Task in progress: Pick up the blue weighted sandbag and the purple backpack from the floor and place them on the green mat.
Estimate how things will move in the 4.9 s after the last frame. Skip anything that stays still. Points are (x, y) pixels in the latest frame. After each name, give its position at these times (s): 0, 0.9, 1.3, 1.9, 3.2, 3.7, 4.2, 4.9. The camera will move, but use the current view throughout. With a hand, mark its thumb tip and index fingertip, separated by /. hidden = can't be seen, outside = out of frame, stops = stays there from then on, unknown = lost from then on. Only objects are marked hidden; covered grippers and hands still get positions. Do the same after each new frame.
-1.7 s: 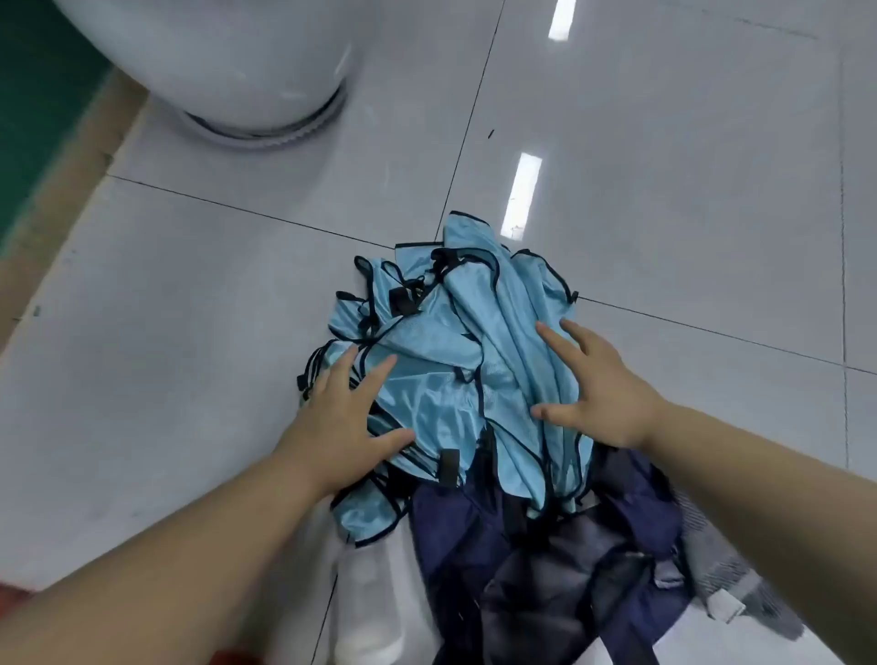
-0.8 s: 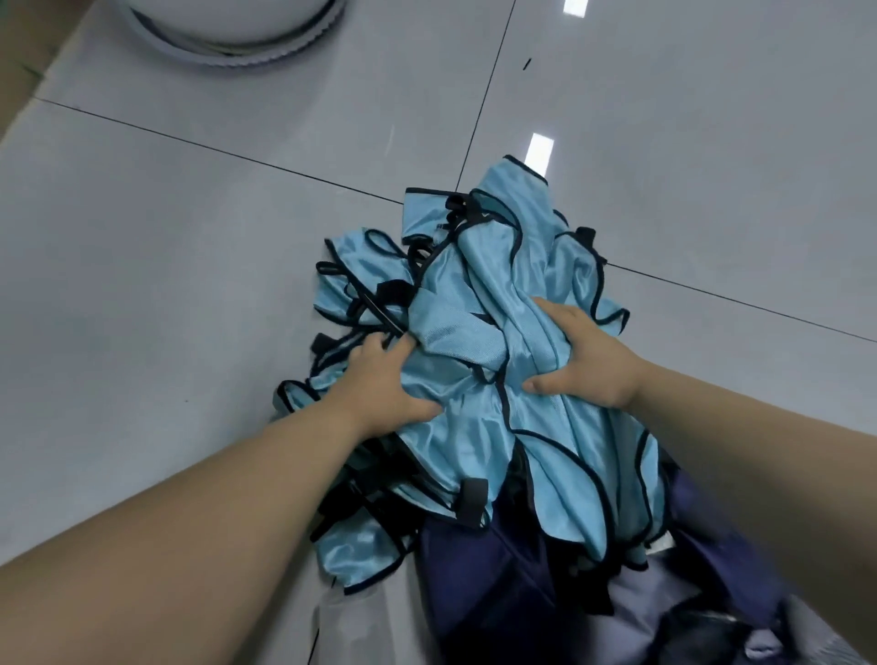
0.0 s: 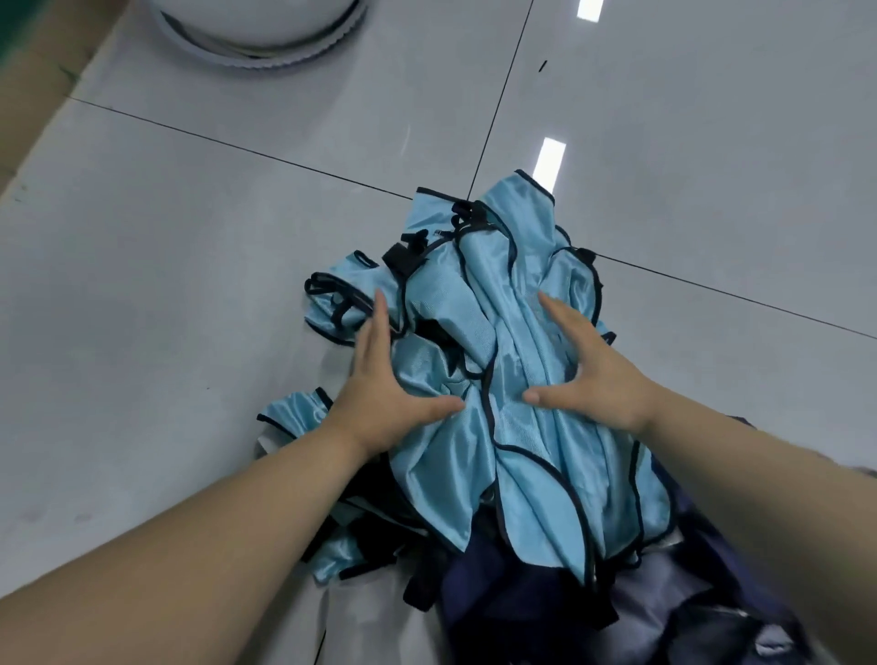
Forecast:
bundle of light blue vests with black trim: (480, 377) (470, 391) (464, 401) (444, 418) hidden hidden hidden hidden
left hand: (467, 403)/(379, 283) (459, 438)/(450, 338) (467, 434)/(445, 327) (440, 519)/(373, 167) unknown
right hand: (520, 396)/(540, 290) (484, 434)/(480, 335) (478, 430)/(481, 330) (466, 515)/(477, 186) unknown

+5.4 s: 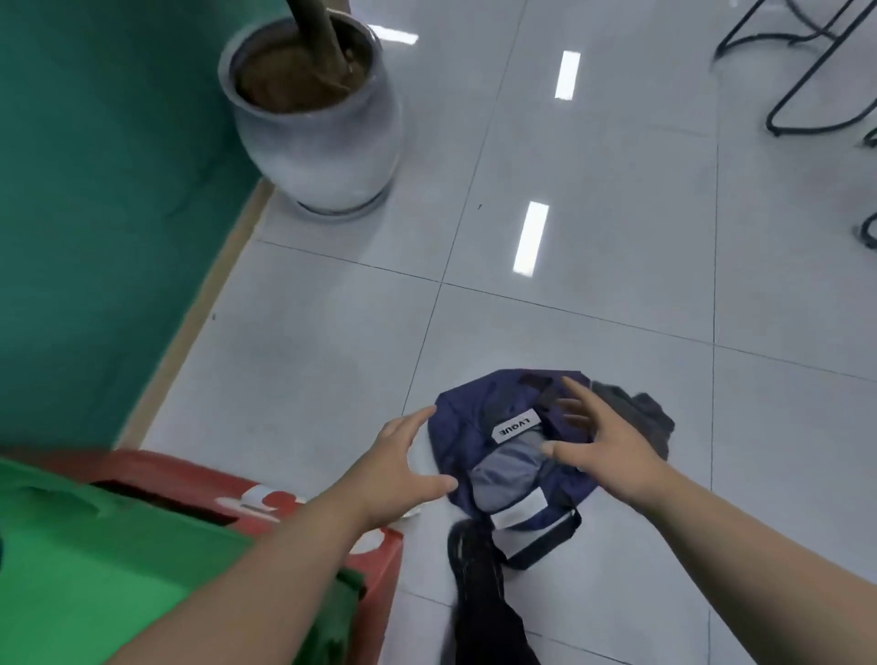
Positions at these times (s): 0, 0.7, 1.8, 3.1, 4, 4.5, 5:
purple LVQUE bag: (510, 452) (510, 452) (504, 442) (501, 408) (103, 264) hidden hidden
gray striped towel: (641, 415) (641, 415) (627, 424) (606, 380) (361, 5) hidden hidden
translucent shaker bottle with white lid: (403, 493) (403, 493) (404, 478) (437, 409) hidden hidden hidden
left hand: (455, 479)/(436, 401) (457, 469)/(441, 428) (425, 490)/(403, 450) (450, 434)/(448, 380) outside unknown
right hand: (540, 450)/(559, 379) (565, 452)/(584, 409) (562, 440)/(559, 427) (556, 404)/(559, 403) (57, 60)/outside unknown

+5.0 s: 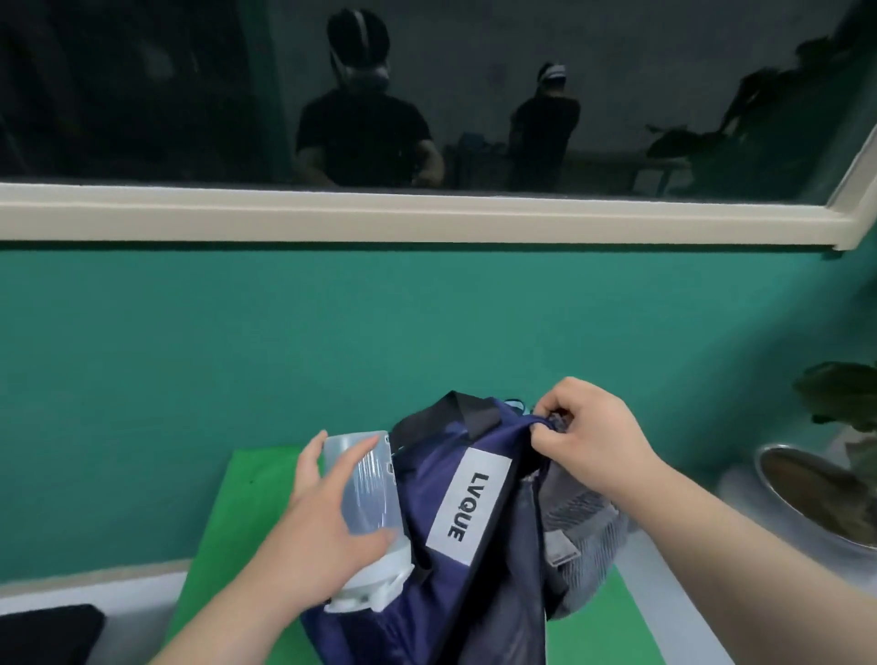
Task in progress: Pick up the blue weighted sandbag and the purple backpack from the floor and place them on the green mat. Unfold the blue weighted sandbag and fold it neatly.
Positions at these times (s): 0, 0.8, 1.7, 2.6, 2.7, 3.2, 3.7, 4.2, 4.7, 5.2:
single light blue vest with black trim: hidden hidden hidden hidden hidden hidden hidden (511, 496) (497, 613) outside
purple LVQUE bag: (452, 535) (268, 503) (229, 534) stops
gray striped towel: (582, 535) (361, 467) (337, 480) (359, 463) (367, 467) stops
translucent shaker bottle with white lid: (367, 514) (167, 576) (184, 593) (299, 479) (313, 471) (335, 449) stops
left hand: (391, 538)/(380, 438) (184, 583)/(161, 506) (202, 593)/(190, 534) (315, 485)/(304, 429) (330, 474)/(317, 423) (341, 460)/(338, 424) (422, 523)/(419, 492) (475, 556)/(479, 528) outside outside
right hand: (537, 434)/(540, 427) (288, 403)/(292, 403) (290, 446)/(291, 444) (370, 450)/(366, 454) (384, 456)/(377, 455) (410, 502)/(403, 495) (463, 521)/(458, 505) (519, 526)/(523, 534) outside outside

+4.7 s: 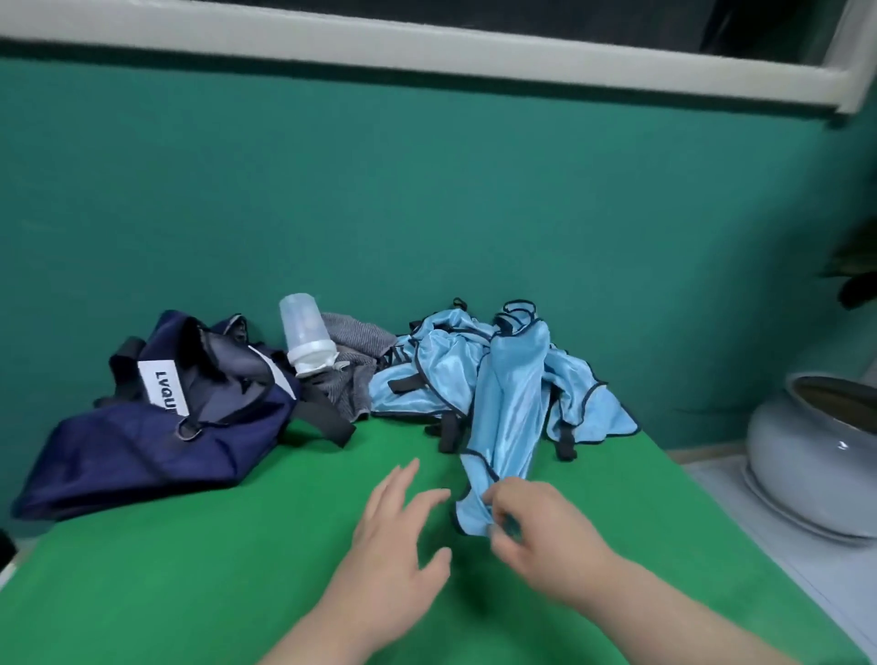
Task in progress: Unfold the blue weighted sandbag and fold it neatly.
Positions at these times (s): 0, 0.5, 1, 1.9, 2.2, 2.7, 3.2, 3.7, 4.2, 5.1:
single light blue vest with black trim: (507, 404) (497, 550) (500, 556) (488, 555) (491, 551) (469, 539) (423, 559) (405, 582) (327, 567) outside
left hand: (451, 548)/(453, 487) outside/(452, 628) outside outside/(470, 664) (477, 664)/outside outside/(453, 634) (363, 618)/(356, 633) (262, 610)/(246, 612) outside outside
right hand: (496, 528)/(508, 528) outside outside/(461, 631) outside/(474, 659) outside (481, 599)/(466, 598) (462, 370)/(440, 374) (613, 292)/(592, 289) (840, 120)/(851, 85) (748, 179)/(740, 174)

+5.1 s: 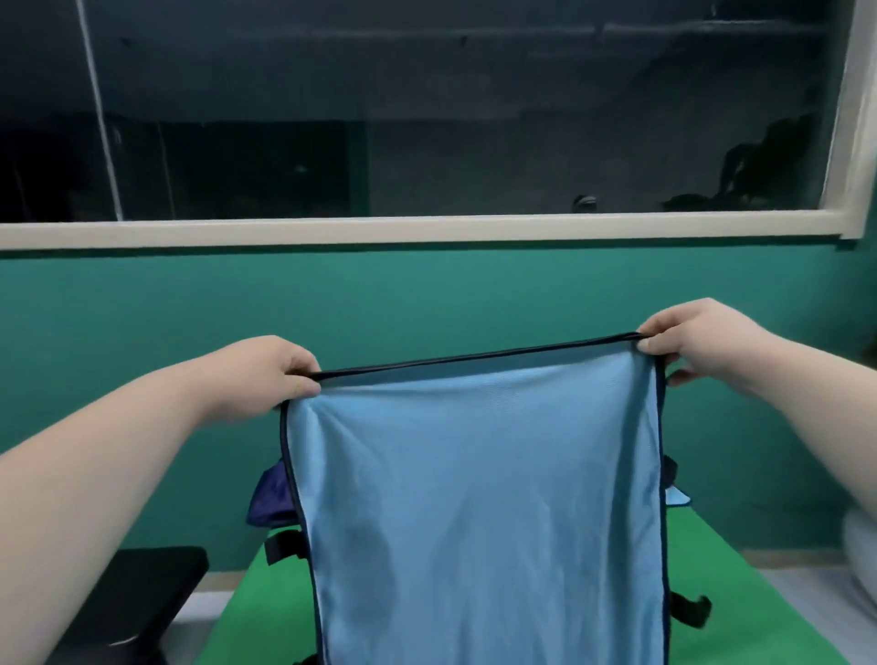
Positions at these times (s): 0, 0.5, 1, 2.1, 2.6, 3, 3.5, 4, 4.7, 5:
single light blue vest with black trim: (480, 528) (462, 417) (458, 366) (500, 623) (509, 640) outside (495, 653) (485, 631) (461, 632) (447, 633)
left hand: (318, 387)/(312, 397) (343, 298)/(340, 310) (315, 309)/(331, 309) (337, 575)/(349, 582) (338, 613)/(354, 629) (327, 648)/(348, 664) (345, 571)/(351, 568) (369, 561)/(373, 563) (331, 563)/(334, 556) (360, 560)/(354, 564)
right hand: (642, 349)/(638, 347) (569, 301)/(566, 297) (604, 294)/(599, 288) (634, 544)/(627, 537) (673, 579)/(668, 570) (703, 594)/(694, 584) (594, 524)/(592, 524) (561, 538)/(560, 531) (397, 553)/(397, 547) (385, 558)/(386, 553)

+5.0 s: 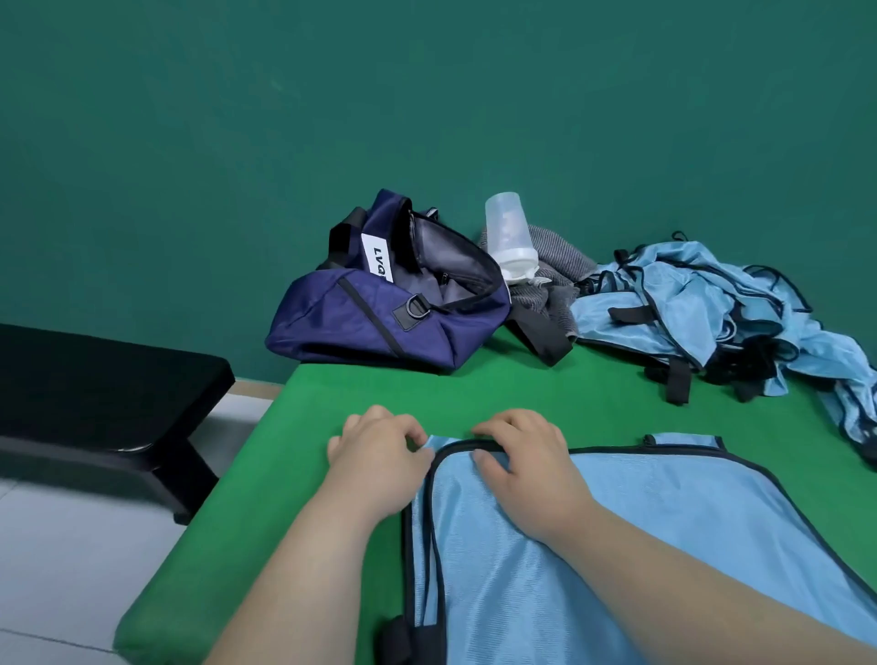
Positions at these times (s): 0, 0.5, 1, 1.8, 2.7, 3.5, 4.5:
single light blue vest with black trim: (575, 583) (569, 586) (589, 586) (620, 590) (595, 570) (605, 625) (641, 578)
left hand: (435, 440)/(424, 442) (430, 438)/(426, 414) (460, 448)/(445, 437) (452, 436)/(449, 446) (437, 429)/(433, 427) (411, 459)/(435, 437) outside
right hand: (475, 446)/(471, 432) (473, 452)/(474, 446) (523, 430)/(518, 412) (744, 473)/(751, 473) (715, 439)/(727, 422) (480, 486)/(485, 434) outside/(706, 662)

